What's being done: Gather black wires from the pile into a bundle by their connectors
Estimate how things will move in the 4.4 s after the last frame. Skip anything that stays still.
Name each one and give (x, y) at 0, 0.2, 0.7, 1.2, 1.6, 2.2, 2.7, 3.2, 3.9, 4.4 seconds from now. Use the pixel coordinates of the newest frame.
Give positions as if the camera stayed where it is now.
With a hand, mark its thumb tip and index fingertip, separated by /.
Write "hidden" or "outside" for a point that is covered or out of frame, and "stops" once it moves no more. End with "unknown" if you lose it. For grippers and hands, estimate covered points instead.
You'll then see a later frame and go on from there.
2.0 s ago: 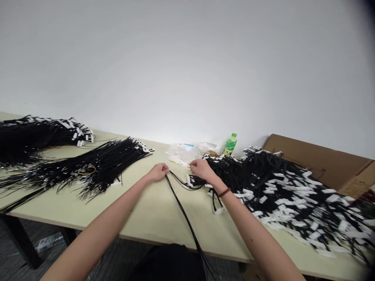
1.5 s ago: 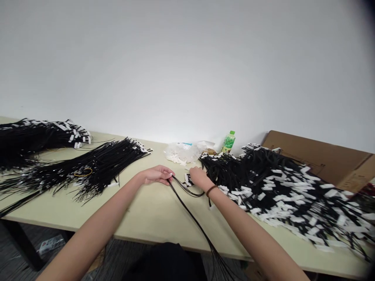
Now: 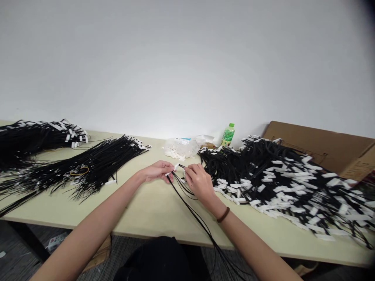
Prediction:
bundle of black wires with white connectors: (182, 196) (183, 194) (186, 191) (186, 191) stops
left hand: (176, 170)/(175, 172) (175, 166)/(175, 170) (178, 166)/(178, 169) (180, 166)/(179, 170) (180, 164)/(179, 168) (180, 162)/(179, 165) (179, 161)/(179, 164) (179, 162)/(179, 165) (184, 166)/(182, 170) (182, 163)/(181, 168)
right hand: (187, 173)/(184, 171) (183, 176)/(180, 176) (180, 178)/(176, 175) (182, 178)/(177, 175) (199, 162)/(195, 162) (200, 164)/(196, 162) (194, 169)/(193, 169) (194, 169)/(192, 169) (190, 171)/(188, 172) (184, 176)/(179, 174)

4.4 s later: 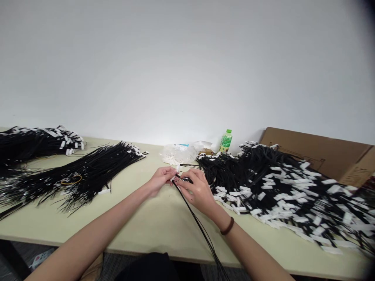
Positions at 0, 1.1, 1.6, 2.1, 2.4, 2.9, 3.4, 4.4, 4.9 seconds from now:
right hand: (181, 184)/(176, 183) (195, 168)/(191, 169) (209, 165)/(204, 161) (196, 173)/(194, 176) (196, 173)/(195, 176) (192, 176)/(189, 176) (188, 178)/(186, 181) (190, 178)/(188, 180) (193, 176)/(191, 179)

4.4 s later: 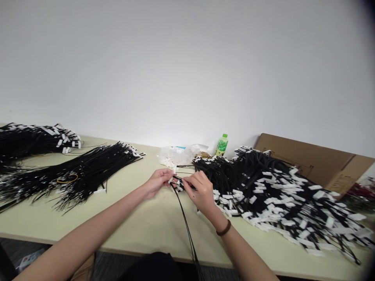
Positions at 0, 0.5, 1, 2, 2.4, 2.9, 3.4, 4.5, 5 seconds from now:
left hand: (176, 173)/(176, 176) (175, 170)/(175, 174) (172, 167)/(172, 170) (175, 171)/(176, 174) (174, 169)/(174, 172) (174, 170)/(173, 172) (175, 171)/(174, 174) (178, 174)/(177, 177) (178, 174)/(177, 177)
right hand: (185, 180)/(183, 182) (188, 178)/(186, 181) (214, 167)/(215, 164) (181, 183)/(180, 185) (182, 182)/(180, 183) (184, 181)/(182, 180) (183, 183)/(180, 181) (187, 179)/(185, 180) (187, 179)/(185, 180)

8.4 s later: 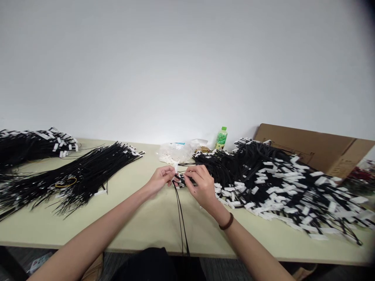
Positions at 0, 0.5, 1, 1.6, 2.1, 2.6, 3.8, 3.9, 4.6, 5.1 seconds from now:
bundle of black wires with white connectors: (178, 197) (178, 197) (178, 197) (182, 194) (172, 173) (169, 165) (171, 169) (171, 170) (175, 173) (179, 184)
left hand: (179, 171)/(177, 176) (178, 171)/(177, 176) (180, 172)/(178, 176) (184, 172)/(181, 176) (172, 158)/(172, 165) (169, 158)/(169, 165) (172, 164)/(173, 171) (172, 164)/(173, 172) (177, 166)/(178, 174) (180, 173)/(181, 181)
right hand: (186, 176)/(184, 177) (187, 176)/(185, 177) (187, 175)/(184, 177) (187, 169)/(184, 170) (177, 157)/(179, 162) (175, 154)/(177, 160) (184, 155)/(184, 164) (182, 155)/(182, 166) (184, 159)/(186, 171) (186, 172)/(188, 178)

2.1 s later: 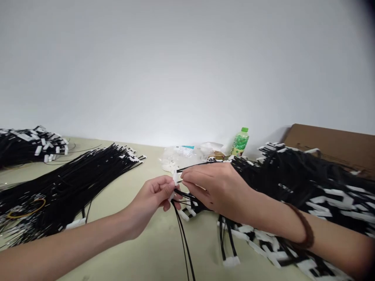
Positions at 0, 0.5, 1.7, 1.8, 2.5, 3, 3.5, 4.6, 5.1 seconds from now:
bundle of black wires with white connectors: (179, 211) (174, 197) (177, 204) (177, 206) (185, 213) (190, 228) (182, 233) stops
left hand: (179, 182)/(178, 192) (175, 181)/(175, 192) (180, 190)/(181, 203) (179, 190)/(181, 204) (187, 195)/(189, 208) (192, 205)/(192, 217) (187, 210)/(187, 219) stops
right hand: (189, 184)/(191, 190) (185, 179)/(187, 188) (201, 183)/(201, 199) (199, 184)/(198, 202) (202, 194)/(204, 211) (204, 210)/(207, 220) (193, 211)/(193, 216) (195, 212)/(196, 218) (195, 212)/(198, 220)

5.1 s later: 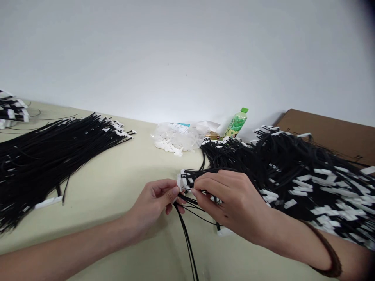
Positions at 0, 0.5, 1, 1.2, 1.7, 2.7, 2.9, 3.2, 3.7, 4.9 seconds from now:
left hand: (185, 187)/(185, 197) (185, 189)/(185, 200) (182, 183)/(182, 192) (180, 179)/(179, 189) (180, 179)/(177, 190) (180, 183)/(181, 192) stops
right hand: (198, 190)/(198, 198) (192, 192)/(192, 197) (194, 188)/(189, 189) (196, 209)/(186, 207) (187, 213)/(182, 213) (213, 195)/(207, 195) (202, 193)/(200, 197) (201, 191)/(199, 197) (200, 192)/(194, 197) (186, 215)/(186, 221)

